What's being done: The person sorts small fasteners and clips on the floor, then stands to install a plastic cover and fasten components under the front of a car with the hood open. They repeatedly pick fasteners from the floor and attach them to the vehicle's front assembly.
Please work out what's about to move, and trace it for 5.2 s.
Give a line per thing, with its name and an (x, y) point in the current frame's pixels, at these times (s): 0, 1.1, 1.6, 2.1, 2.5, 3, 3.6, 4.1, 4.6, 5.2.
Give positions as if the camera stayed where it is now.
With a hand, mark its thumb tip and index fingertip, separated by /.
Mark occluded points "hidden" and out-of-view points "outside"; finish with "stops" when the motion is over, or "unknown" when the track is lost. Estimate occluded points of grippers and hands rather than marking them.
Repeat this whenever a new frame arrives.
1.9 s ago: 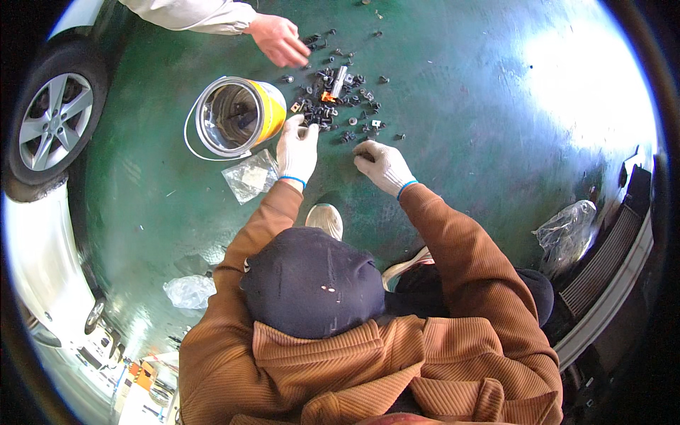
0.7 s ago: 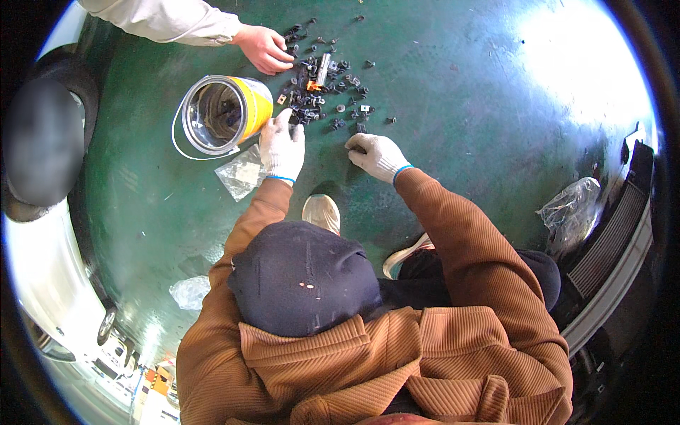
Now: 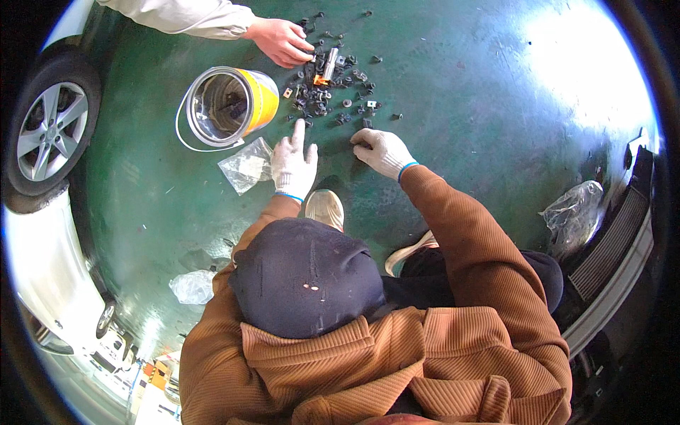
left hand: (311, 147)/(296, 120) (325, 98)/(311, 75) (336, 101)/(328, 71) (335, 89)/(323, 65) (350, 92)/(341, 66) (341, 121)/(335, 106) (337, 155)/(340, 151) (324, 152)/(325, 149) (328, 150)/(325, 146) (331, 124)/(332, 117)
right hand: (357, 149)/(356, 142) (356, 149)/(356, 143) (356, 149)/(355, 142) (356, 149)/(355, 142) (355, 150)/(354, 142) (355, 150)/(354, 142) (339, 160)/(342, 152) (364, 142)/(365, 124) (359, 148)/(354, 137) (361, 145)/(356, 135)

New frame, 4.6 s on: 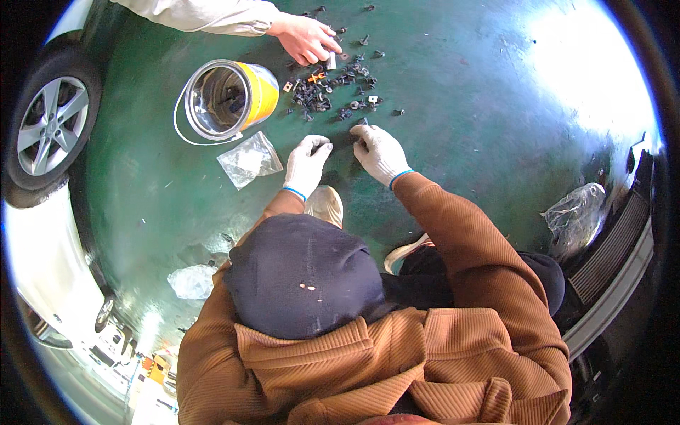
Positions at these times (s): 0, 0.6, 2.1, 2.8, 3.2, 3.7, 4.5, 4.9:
left hand: (328, 146)/(326, 141) (332, 119)/(333, 112) (321, 113)/(321, 104) (342, 144)/(345, 137) (356, 171)/(356, 164) stops
right hand: (359, 144)/(355, 132) (362, 141)/(357, 131) (361, 139)/(356, 130) (361, 138)/(356, 130) (360, 139)/(355, 130) (356, 137)/(352, 123) (347, 142)/(340, 115) (342, 121)/(341, 99)

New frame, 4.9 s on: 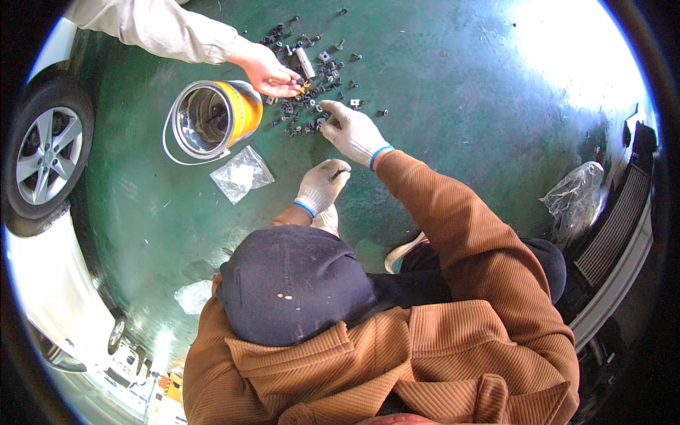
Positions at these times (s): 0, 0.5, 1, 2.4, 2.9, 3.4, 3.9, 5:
left hand: (346, 175)/(345, 170) (346, 177)/(344, 171) (346, 178)/(344, 173) (342, 164)/(345, 159) (230, 125)/(275, 112) (271, 139)/(312, 134) (260, 135)/(301, 128) (270, 126)/(306, 123)
right hand: (327, 127)/(324, 106) (330, 141)/(323, 117) (332, 141)/(324, 119) (336, 138)/(328, 118) (335, 136)/(326, 120) (344, 138)/(341, 131) (347, 137)/(350, 134) (330, 127)/(327, 125)

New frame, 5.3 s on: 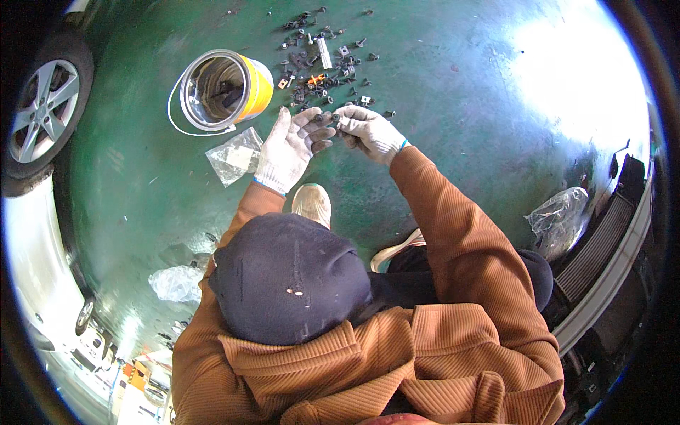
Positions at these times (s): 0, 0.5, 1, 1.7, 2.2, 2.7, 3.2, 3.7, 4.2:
small dark bolt with washer: (336, 118) (331, 156) hidden hidden hidden hidden hidden hidden hidden
left hand: (280, 110)/(317, 111) (326, 154)/(326, 150) (305, 134)/(302, 129) (324, 157)/(325, 153) (326, 158)/(325, 154) (324, 160)/(325, 155) (333, 165)/(334, 159) (330, 166)/(332, 158) (321, 171)/(323, 162)
right hand: (338, 119)/(334, 118) (332, 156)/(328, 156) (333, 147)/(330, 149) (326, 136)/(325, 132) (315, 121)/(323, 94) (368, 101)/(368, 108) (443, 125)/(465, 137) (443, 127)/(462, 133) (437, 126)/(451, 129)

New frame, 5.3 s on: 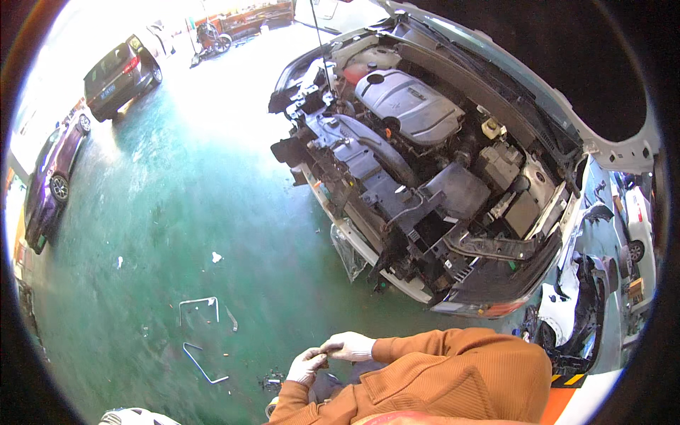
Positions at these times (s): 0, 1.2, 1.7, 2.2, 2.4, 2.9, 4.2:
left hand: (323, 356)/(325, 353) (284, 253)/(284, 261) (301, 293)/(303, 298) (295, 344)/(298, 346) (295, 357)/(297, 360) (280, 337)/(282, 341) (501, 263)/(514, 239)
right hand: (329, 357)/(322, 352) (377, 326)/(385, 327) (416, 342)/(420, 341) (414, 360)/(417, 359) (398, 350)/(401, 349) (373, 333)/(376, 333) (551, 233)/(551, 232)

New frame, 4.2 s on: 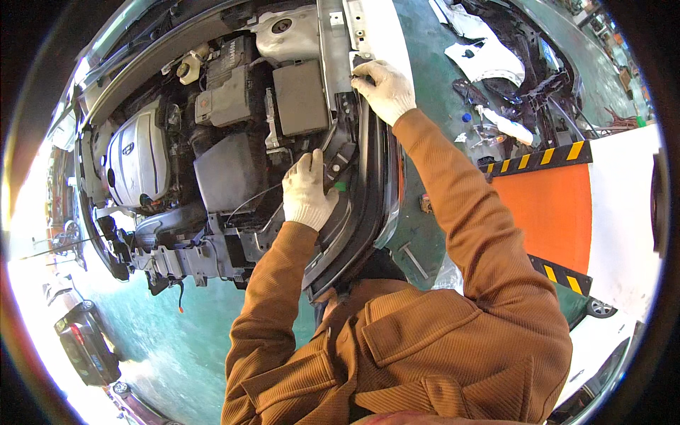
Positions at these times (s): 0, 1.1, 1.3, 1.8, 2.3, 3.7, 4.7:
left hand: (332, 190)/(315, 151) (340, 176)/(320, 138) (341, 174)/(322, 137) (344, 176)/(321, 136) (348, 169)/(322, 127) stops
right hand: (354, 82)/(356, 76) (346, 91)/(343, 88) (346, 92)/(344, 88) (344, 92)/(345, 89) (340, 94)/(342, 88) (341, 89)/(342, 78) (342, 91)/(343, 82)

